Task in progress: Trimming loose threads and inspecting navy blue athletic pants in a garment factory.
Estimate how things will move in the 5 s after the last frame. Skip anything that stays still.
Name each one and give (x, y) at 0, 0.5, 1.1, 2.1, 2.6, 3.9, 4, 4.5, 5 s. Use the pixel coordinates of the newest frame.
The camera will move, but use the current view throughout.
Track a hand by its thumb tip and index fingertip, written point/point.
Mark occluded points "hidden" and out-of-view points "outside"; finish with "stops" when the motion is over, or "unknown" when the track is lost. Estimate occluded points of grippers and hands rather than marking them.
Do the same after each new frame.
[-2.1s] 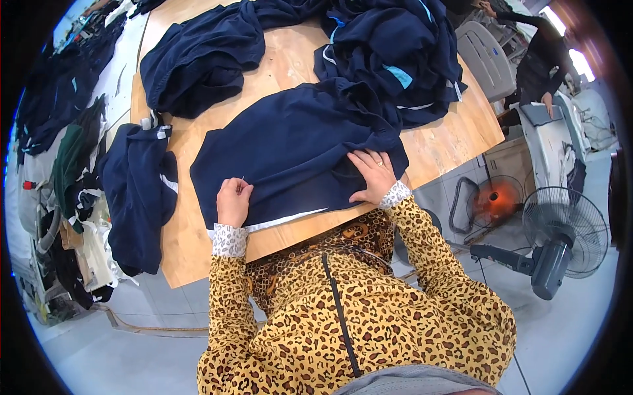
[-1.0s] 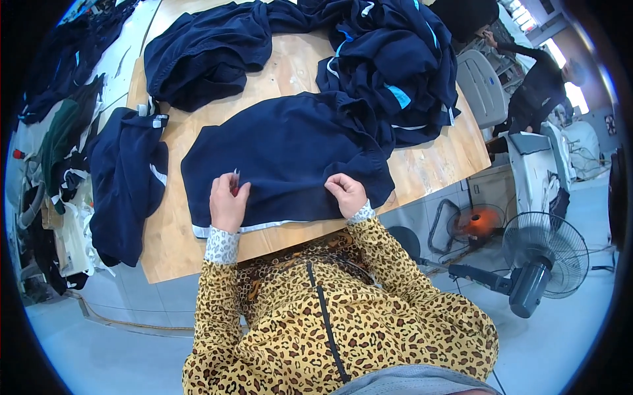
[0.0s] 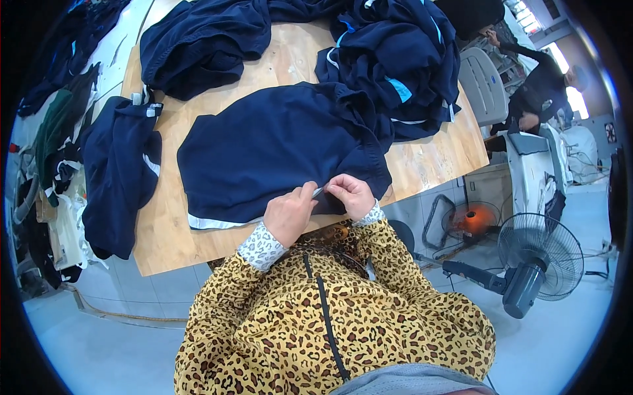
small metal thread snips: (316, 193) (309, 198) (295, 186) (345, 182) (345, 180) (348, 188) (348, 188) (327, 183) (267, 168)
left hand: (314, 203)/(311, 189) (313, 207)/(306, 187) (298, 189)/(293, 179) (351, 183)/(349, 175) (347, 180)/(344, 179) (346, 197)/(342, 183) (347, 197)/(342, 183) (328, 192)/(319, 174) (270, 175)/(259, 163)
right hand: (330, 185)/(327, 186) (379, 234)/(374, 232) (381, 171)/(375, 169) (365, 181)/(357, 176) (357, 188)/(354, 173) (361, 183)/(363, 181) (361, 184)/(362, 182) (379, 180)/(379, 179) (436, 252)/(438, 212)

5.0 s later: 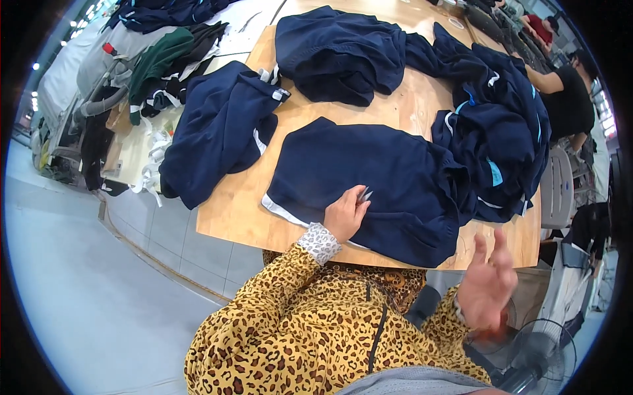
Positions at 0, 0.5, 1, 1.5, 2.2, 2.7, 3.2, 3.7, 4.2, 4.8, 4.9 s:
small metal thread snips: (363, 196) (361, 199) (362, 201) (364, 199) (361, 199) (359, 200) (388, 101) (377, 83) (382, 190) (382, 209) (383, 210)
navy shorts with white side stripe: (339, 47) (339, 47) (339, 47) (339, 47) (339, 47) (339, 47) (339, 47) (342, 49) (372, 115) (368, 122) (368, 123)
left hand: (363, 202)/(358, 187) (366, 206)/(361, 191) (366, 207)/(361, 192) (367, 205)/(362, 190) (366, 205)/(360, 190) (365, 207)/(359, 192) (387, 103)/(384, 100) (381, 87)/(375, 88) (395, 198)/(390, 197) (396, 212)/(390, 210) (396, 212)/(390, 211)
right hand: (488, 312)/(504, 280) outside (499, 378)/(494, 380) (483, 376)/(476, 385) (460, 378)/(460, 379) (479, 366)/(470, 369) (397, 205)/(399, 206) (382, 210)/(383, 209) (401, 215)/(411, 202) (404, 218)/(408, 213) (405, 216)/(406, 215)

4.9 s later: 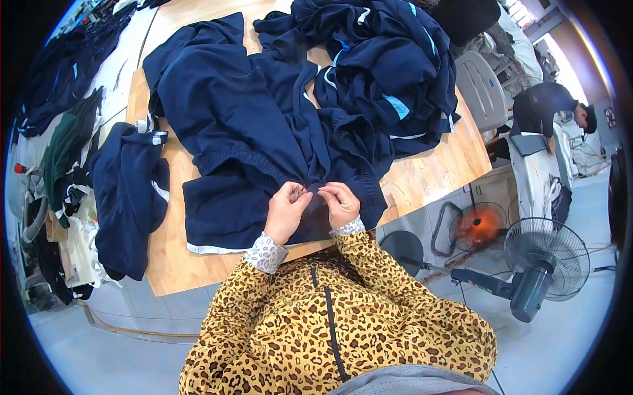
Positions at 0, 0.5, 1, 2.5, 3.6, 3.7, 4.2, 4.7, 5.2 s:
small metal thread snips: (296, 197) (294, 199) (305, 202) (310, 169) (291, 124) (279, 126) (268, 132) (270, 133) (291, 146)
left hand: (309, 193)/(303, 194) (309, 195)/(305, 197) (317, 201)/(313, 196) (309, 174)/(308, 158) (299, 136)/(293, 140) (294, 133)/(290, 137) (281, 130)/(280, 131) (283, 137)/(278, 135) (299, 149)/(297, 151)
right hand: (323, 191)/(323, 190) (328, 197)/(328, 191) (330, 195)/(328, 191) (324, 202)/(324, 199) (320, 154)/(324, 143) (309, 149)/(313, 132) (312, 153)/(311, 134) (311, 159)/(311, 139) (309, 169)/(310, 148)

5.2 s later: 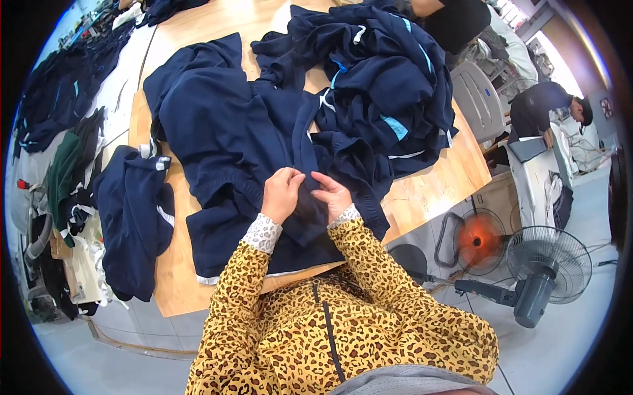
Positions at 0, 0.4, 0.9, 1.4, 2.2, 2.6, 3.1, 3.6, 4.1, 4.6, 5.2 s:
small metal thread snips: (293, 172) (298, 172) (303, 173) (298, 175) (307, 175) (199, 197) (319, 213) (304, 268) (253, 227) (253, 220) (254, 200)
navy shorts with white side stripe: (249, 143) (247, 134) (247, 135) (252, 134) (245, 136) (246, 152) (273, 151) (297, 164) stops
left hand: (301, 175)/(299, 177) (302, 175)/(302, 180) (307, 175)/(301, 175) (302, 182)/(294, 166) (307, 183)/(300, 168) (223, 198)/(201, 188) (307, 213)/(311, 205) (298, 265)/(306, 252) (272, 226)/(263, 219) (270, 221)/(265, 225) (269, 199)/(267, 204)
right hand: (311, 194)/(312, 172) (309, 180)/(306, 171) (307, 178)/(307, 174) (315, 166)/(313, 169) (316, 167)/(315, 169) (332, 202)/(329, 213) (340, 168)/(337, 163) (320, 177)/(318, 169) (319, 236)/(319, 233) (310, 222)/(311, 216) (299, 218)/(300, 186)

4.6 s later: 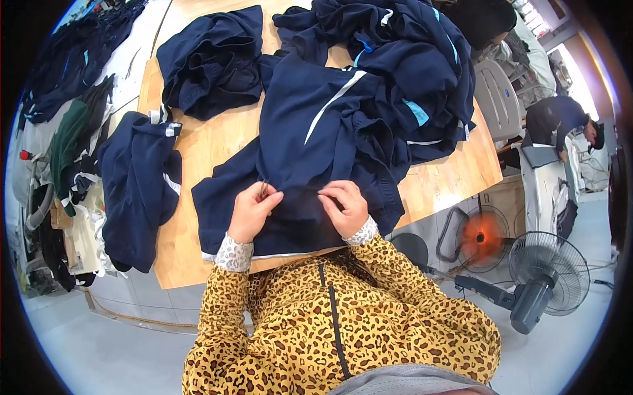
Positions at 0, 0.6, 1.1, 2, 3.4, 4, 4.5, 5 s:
small metal thread snips: (263, 191) (266, 171) (267, 171) (161, 101) (306, 246) (312, 254) (306, 261) (292, 190)
navy shorts with white side stripe: (312, 136) (311, 136) (308, 135) (371, 118) stops
navy shorts with blue side stripe: (210, 62) (210, 62) (210, 62) (210, 62) (305, 144) (306, 141) stops
left hand: (281, 193)/(275, 197) (282, 170)/(278, 176) (279, 170)/(278, 173) (173, 98)/(169, 98) (300, 240)/(302, 236) (306, 246)/(305, 244) (305, 249)/(309, 243) (312, 192)/(308, 185)
right hand: (322, 198)/(324, 192) (311, 192)/(314, 159) (316, 190)/(313, 172) (313, 237)/(313, 211) (335, 142)/(347, 130) (348, 146)/(355, 129) (332, 172)/(350, 133) (330, 196)/(334, 181)

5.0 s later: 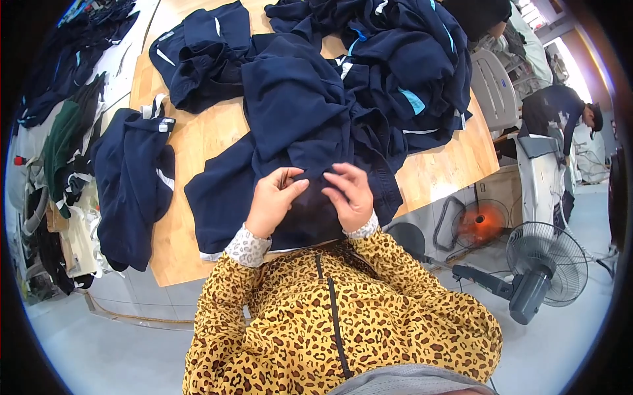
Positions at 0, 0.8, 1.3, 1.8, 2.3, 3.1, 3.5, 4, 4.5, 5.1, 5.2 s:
small metal thread snips: (287, 182) (293, 174) (317, 184) (306, 174) (295, 163) (249, 149) (258, 118) hidden hidden (267, 201) (262, 204)
navy shorts with blue side stripe: (299, 126) (300, 124) (299, 121) (300, 119) (302, 120) (300, 101) (290, 116) (294, 117) (291, 116) (306, 116) (307, 118)
left hand: (307, 183)/(303, 176) (295, 192)/(293, 157) (303, 189)/(304, 179) (306, 185)/(306, 177) (286, 174)/(288, 148) (256, 139)/(265, 140) (271, 113)/(271, 110) (268, 120)/(263, 112) (251, 72)/(250, 71) (270, 194)/(272, 189) (264, 196)/(266, 192)
right hand: (326, 187)/(329, 171) (321, 180)/(321, 180) (321, 184)/(321, 184) (322, 184)/(321, 183) (334, 183)/(337, 179) (355, 132)/(336, 113) (314, 193)/(320, 180) (341, 194)/(338, 172) (307, 204)/(316, 193) (328, 172)/(327, 152) (336, 169)/(332, 157)

